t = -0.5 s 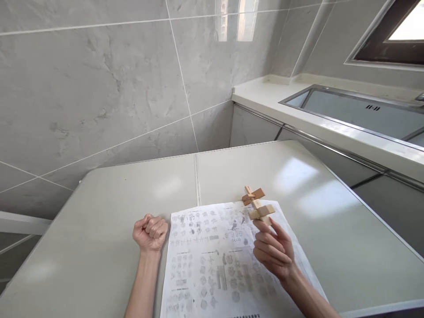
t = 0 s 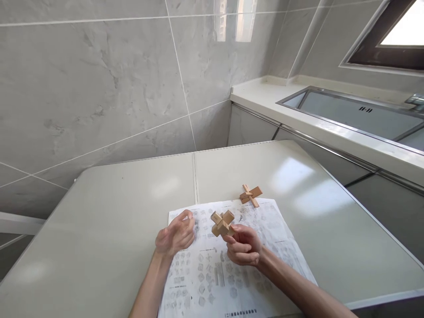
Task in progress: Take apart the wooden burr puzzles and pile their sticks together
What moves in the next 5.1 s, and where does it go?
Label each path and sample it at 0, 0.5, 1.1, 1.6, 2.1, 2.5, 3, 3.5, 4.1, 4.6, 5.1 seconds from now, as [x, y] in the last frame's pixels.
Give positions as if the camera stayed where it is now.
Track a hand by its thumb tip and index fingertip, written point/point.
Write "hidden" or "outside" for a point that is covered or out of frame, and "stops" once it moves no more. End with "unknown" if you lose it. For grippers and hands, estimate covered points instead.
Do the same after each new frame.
light notched wooden stick: [223, 223] [203, 229] [211, 232] [223, 258] [219, 265] [212, 270] [209, 272] [219, 267] hidden hidden [218, 266]
light notched wooden stick: [223, 223] [203, 229] [210, 235] [223, 262] [220, 269] [211, 275] [206, 276] [202, 267] [215, 281] [207, 288] [207, 275]
light wooden stick with marked end: [223, 223] [201, 227] [208, 229] [219, 252] [215, 258] [206, 263] [203, 265] [199, 256] [212, 270] [215, 280] [227, 254]
left hand: [166, 230]/[187, 222] [197, 249]/[217, 229] [217, 257]/[217, 225] [239, 281]/[225, 246] [235, 284]/[220, 250] [225, 290]/[215, 257] [216, 294]/[209, 257] [209, 280]/[207, 253] [230, 302]/[216, 257] [222, 314]/[209, 265] [215, 283]/[203, 261]
right hand: [232, 226]/[234, 243] [209, 233]/[216, 245] [212, 241]/[220, 248] [224, 263]/[218, 263] [225, 272]/[218, 258] [221, 273]/[216, 265] [221, 273]/[214, 266] [230, 269]/[224, 262] [228, 280]/[222, 264] [223, 287]/[216, 283] [235, 266]/[234, 262]

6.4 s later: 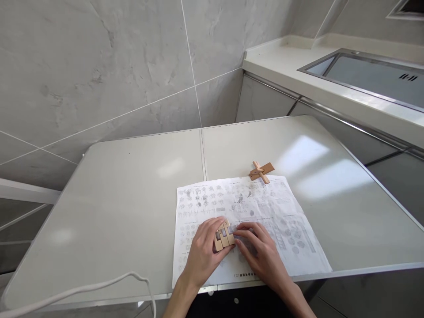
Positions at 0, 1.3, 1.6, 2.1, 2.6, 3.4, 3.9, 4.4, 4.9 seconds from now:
light notched wooden stick: [224, 237] [182, 196] stops
light notched wooden stick: [218, 239] [177, 199] stops
light wooden stick with marked end: [229, 233] [187, 192] stops
brown flat stick with T-shaped notch: [262, 171] [262, 171] [262, 171] [262, 171] [262, 171] [261, 172] [247, 200] [230, 240] [231, 256]
brown flat stick with side notch: [261, 172] [261, 172] [261, 172] [261, 172] [261, 172] [260, 173] [246, 196] [226, 232] [226, 246]
brown flat stick with slot: [260, 171] [260, 171] [260, 171] [260, 171] [260, 171] [259, 172] [250, 199] [237, 235] [240, 252]
left hand: [231, 244]/[226, 220] [192, 200]/[181, 185] [192, 200]/[180, 184] [209, 210]/[208, 216] [209, 204]/[208, 212] [210, 205]/[209, 214] [212, 208]/[211, 214] [222, 284]/[232, 212] [234, 296]/[240, 231]
right hand: [240, 240]/[233, 235] [243, 236]/[237, 237] [243, 236]/[237, 237] [243, 236]/[237, 237] [247, 230]/[242, 231] [265, 179]/[261, 176] [255, 204]/[251, 215] [241, 238]/[240, 252] [240, 254]/[229, 262]

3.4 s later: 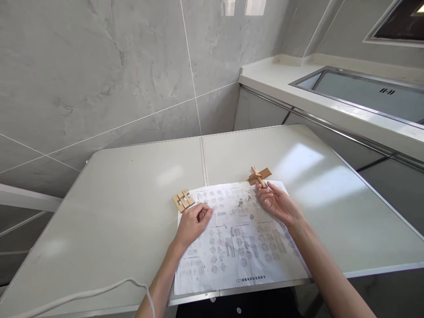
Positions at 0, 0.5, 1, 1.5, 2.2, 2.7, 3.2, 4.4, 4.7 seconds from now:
brown flat stick with T-shaped notch: [260, 177] [247, 203] [232, 241] [233, 257] [242, 246] [237, 248] [207, 218] [184, 222] [183, 222]
brown flat stick with side notch: [259, 178] [246, 199] [227, 233] [226, 247] [234, 240] [227, 242] [230, 247] [229, 247] [227, 250]
brown flat stick with slot: [258, 177] [250, 202] [237, 237] [239, 252] [246, 251] [238, 235] [236, 248] [235, 249] [233, 253]
left hand: [212, 209]/[211, 218] [214, 211]/[213, 218] [226, 283]/[233, 215] [238, 295]/[241, 232] [241, 286]/[234, 210] [247, 272]/[233, 210] [217, 230]/[199, 201] [192, 229]/[177, 212] [212, 253]/[215, 246]
right hand: [264, 184]/[260, 181] [255, 207]/[252, 218] [242, 239]/[242, 254] [242, 254]/[232, 264] [251, 244]/[250, 257] [244, 247]/[245, 259] [243, 251]/[242, 262] [243, 252]/[241, 263] [240, 254]/[240, 267]

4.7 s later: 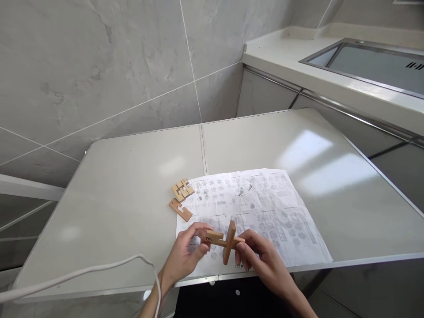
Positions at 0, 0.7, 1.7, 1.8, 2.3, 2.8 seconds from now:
brown flat stick with side notch: [223, 239] [222, 253] [176, 225] [174, 225] [175, 223] [178, 222]
brown flat stick with slot: [229, 242] [225, 260] [231, 241] [226, 236] [198, 215] [192, 211]
left hand: [209, 242]/[212, 234] [212, 243]/[213, 254] [165, 221]/[166, 237] [166, 220]/[164, 236] [171, 213]/[165, 228] [171, 212]/[166, 224]
right hand: [238, 243]/[237, 255] [236, 268]/[226, 250] [228, 232]/[226, 236] [224, 227]/[220, 229] [200, 214]/[201, 220] [197, 211]/[199, 218]

